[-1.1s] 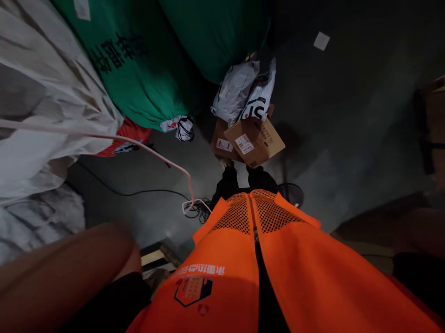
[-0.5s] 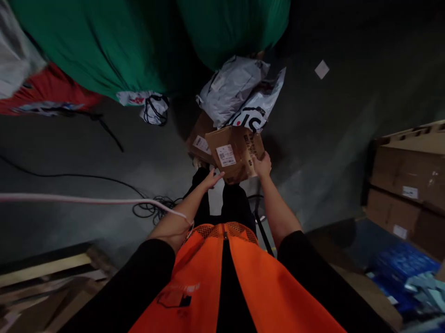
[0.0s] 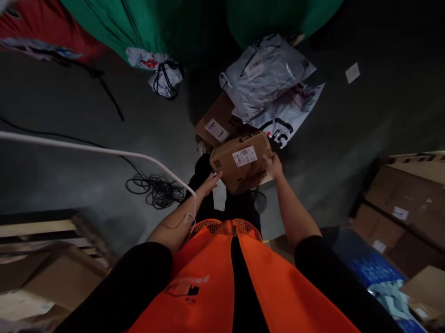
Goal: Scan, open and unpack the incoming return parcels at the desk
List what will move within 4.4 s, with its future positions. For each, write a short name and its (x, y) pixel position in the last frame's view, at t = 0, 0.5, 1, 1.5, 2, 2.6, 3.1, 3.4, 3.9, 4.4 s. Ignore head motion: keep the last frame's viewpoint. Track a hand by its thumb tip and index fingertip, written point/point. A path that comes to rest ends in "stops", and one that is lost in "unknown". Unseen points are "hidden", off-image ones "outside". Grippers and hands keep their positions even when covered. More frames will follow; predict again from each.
flat brown cardboard box with shipping label: (241, 163) (160, 182) hidden hidden hidden hidden (211, 171) (229, 153) (236, 142) (237, 142)
grey plastic mailer bag: (266, 76) (266, 76) (266, 76) (266, 76) (266, 76) (266, 76) (266, 76) (266, 76) (269, 75) (308, 71)
left hand: (222, 168)/(217, 167) (146, 108)/(130, 62) unknown
right hand: (266, 156)/(274, 153) (235, 216)/(239, 209) unknown

